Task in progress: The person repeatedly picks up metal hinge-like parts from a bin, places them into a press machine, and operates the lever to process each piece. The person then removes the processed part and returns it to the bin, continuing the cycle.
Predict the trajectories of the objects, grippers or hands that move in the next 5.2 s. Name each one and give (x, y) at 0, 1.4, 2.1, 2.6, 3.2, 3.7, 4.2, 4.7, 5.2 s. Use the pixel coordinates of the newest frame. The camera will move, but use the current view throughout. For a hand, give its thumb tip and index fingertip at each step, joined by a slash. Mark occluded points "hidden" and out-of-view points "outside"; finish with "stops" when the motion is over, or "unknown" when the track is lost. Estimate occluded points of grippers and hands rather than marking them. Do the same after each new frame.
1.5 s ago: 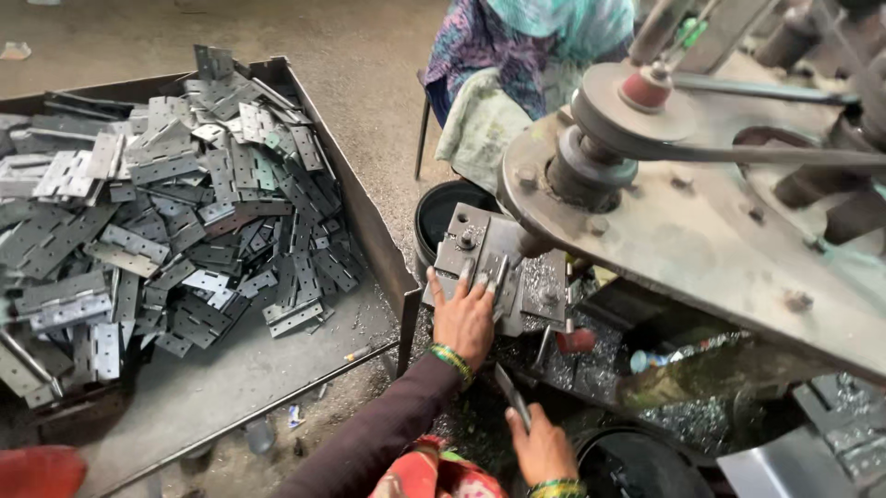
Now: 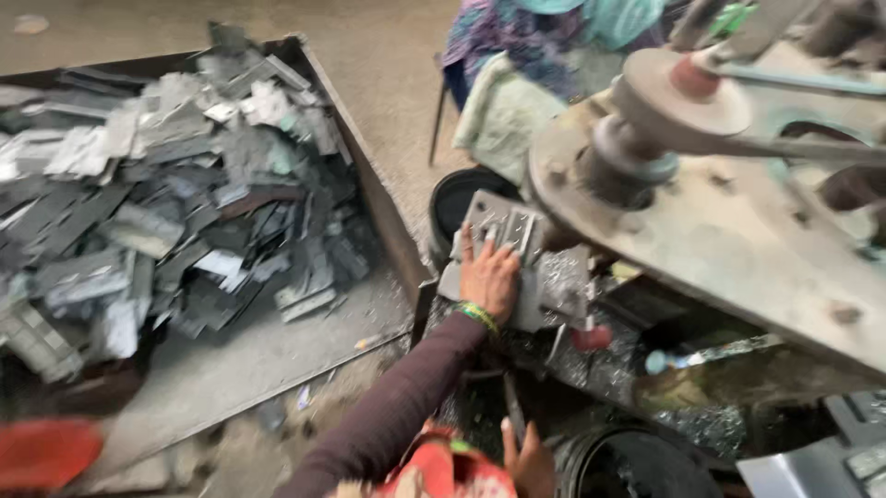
press lever handle: (514, 407) (536, 415) stops
steel rod: (556, 344) (573, 366) (562, 385) (456, 282) (471, 292) (459, 285) (454, 265) (458, 266) (440, 262)
left hand: (508, 262)/(513, 252) (418, 414)/(431, 398) (430, 412)/(441, 400) (436, 413)/(443, 400) (437, 416)/(444, 405) (439, 418)/(445, 406) (446, 417)/(451, 405) (446, 417)/(448, 409) (447, 418)/(456, 410)
right hand: (507, 429)/(525, 429) (581, 363)/(578, 380) (641, 450)/(611, 437) (520, 305)/(533, 291) (514, 295)/(518, 280) (497, 282)/(503, 269) (488, 256)/(492, 248) (503, 263)/(503, 252) (487, 263)/(490, 246)

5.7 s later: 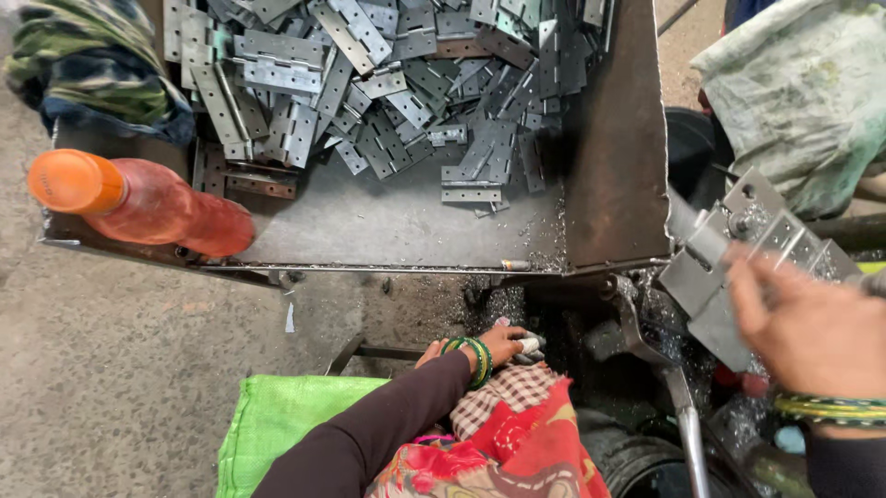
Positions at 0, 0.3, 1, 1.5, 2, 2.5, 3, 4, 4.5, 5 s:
steel rod: (727, 252) (752, 228) (724, 277) (726, 286) (735, 320) outside (698, 422) (702, 375) (703, 352) (703, 352)
left hand: (526, 346)/(531, 337) (523, 347)/(529, 339) (528, 345)/(531, 336) (528, 344)/(533, 339) (522, 346)/(528, 338) (506, 342)/(510, 336) (499, 342)/(514, 334) (487, 308)/(502, 293) unknown
right hand: (741, 278)/(747, 249) (778, 248)/(775, 229) (742, 298)/(746, 276) (741, 291)/(746, 264) (769, 354)/(766, 328) outside (699, 459)/(685, 443) (526, 433)/(533, 423) (542, 463)/(543, 452) outside

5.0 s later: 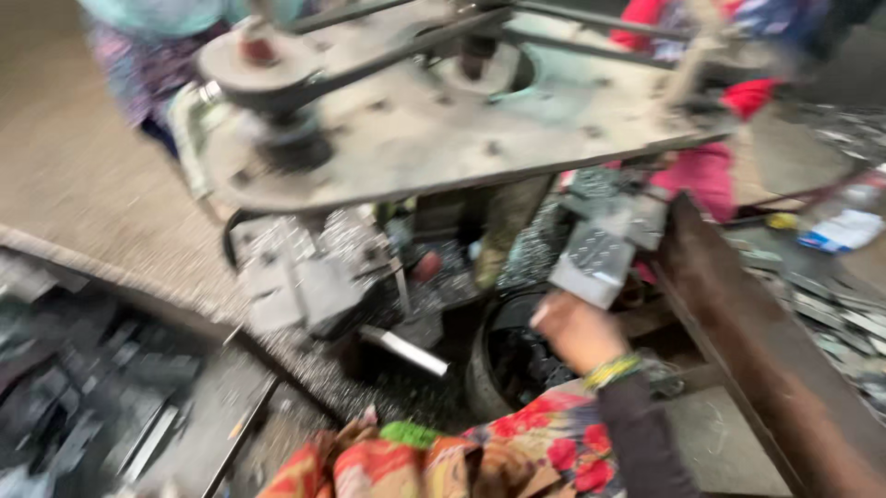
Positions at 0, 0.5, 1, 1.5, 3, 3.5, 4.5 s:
left hand: (173, 450)/(122, 458) (194, 461)/(127, 461) (204, 459)/(148, 458) (205, 459)/(155, 457) (193, 474)/(148, 464) (197, 475)/(150, 466) outside/(160, 497)
right hand: (542, 325)/(549, 322) (509, 187)/(563, 163) (507, 176)/(573, 154) (514, 174)/(559, 158) (509, 187)/(577, 169) (511, 185)/(578, 168) (441, 459)/(429, 448)

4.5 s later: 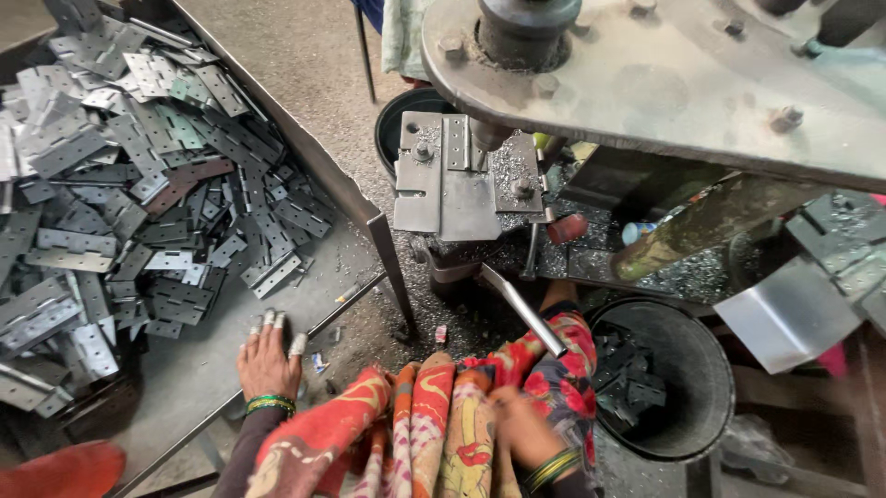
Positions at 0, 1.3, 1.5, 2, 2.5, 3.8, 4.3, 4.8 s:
press lever handle: (526, 313) (526, 313) (501, 295) (492, 325) (491, 324) (485, 298) (485, 307) (485, 321)
steel hinge: (273, 273) (273, 273) (280, 273) (290, 275) (261, 313) (455, 197) (455, 201) (454, 189)
left hand: (300, 340)/(275, 316) (292, 301)/(253, 287) (306, 280)/(261, 257) (304, 296)/(285, 283) (268, 322)/(255, 321) (483, 236)/(468, 205) (483, 239)/(470, 204) (472, 226)/(467, 198)
right hand: (503, 411)/(495, 395) (576, 276)/(580, 268) (538, 301)/(541, 289) (520, 347)/(527, 347) (519, 344)/(525, 345) (533, 316)/(544, 314) (529, 326)/(538, 319) (515, 329)/(529, 323)

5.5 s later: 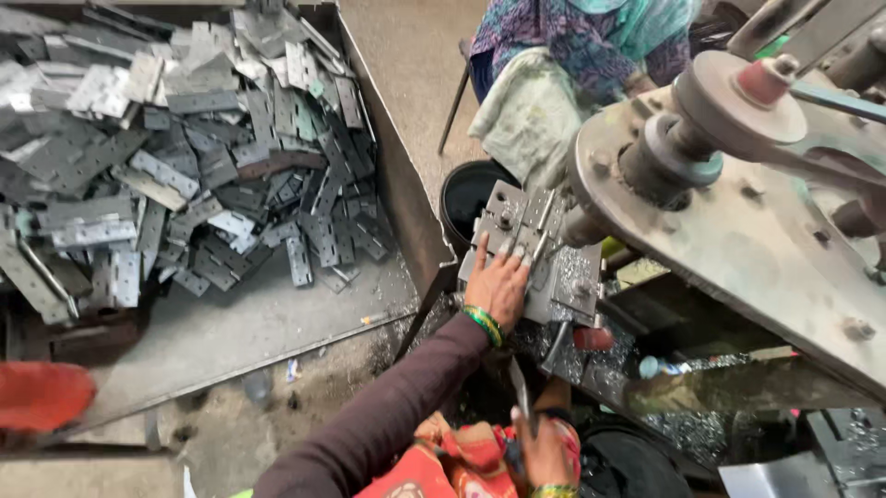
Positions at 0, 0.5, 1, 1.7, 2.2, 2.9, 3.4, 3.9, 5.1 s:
steel hinge: (523, 250) (527, 242) (532, 230) (524, 295) (522, 279) (525, 268) (521, 272) (519, 266) (528, 239)
left hand: (518, 284)/(523, 261) (525, 267)/(527, 247) (532, 256)/(534, 241) (514, 310)/(533, 298) (543, 329)/(551, 296) (534, 313)/(529, 270) (519, 321)/(522, 285) (515, 298)/(518, 276) (528, 260)/(527, 262)

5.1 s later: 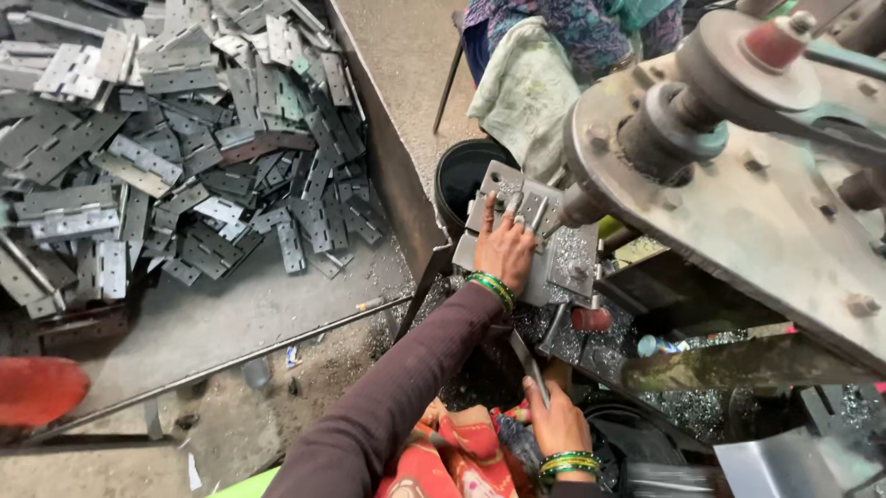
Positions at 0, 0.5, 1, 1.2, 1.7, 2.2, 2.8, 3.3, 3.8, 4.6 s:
press lever handle: (530, 368) (530, 365) (509, 381) (511, 376) (522, 364) (520, 376) (519, 379) (512, 379) (516, 378) (526, 364)
steel hinge: (291, 248) (291, 248) (291, 248) (291, 248) (291, 248) (286, 248) (294, 268) (383, 254) (519, 271) (517, 257)
left hand: (525, 240)/(523, 242) (526, 243)/(524, 247) (523, 236)/(524, 229) (520, 251)/(522, 240) (496, 291)/(511, 257) (343, 245)/(299, 231) (315, 278)/(295, 275) (397, 256)/(388, 243) (517, 304)/(527, 261) (521, 295)/(523, 260)
right hand: (530, 384)/(540, 400) (529, 381)/(534, 398) (495, 403)/(511, 382) (493, 404)/(510, 379) (514, 375)/(522, 378) (508, 377)/(510, 379) (509, 389)/(512, 391) (506, 391)/(513, 385) (507, 384)/(517, 378) (524, 383)/(536, 390)

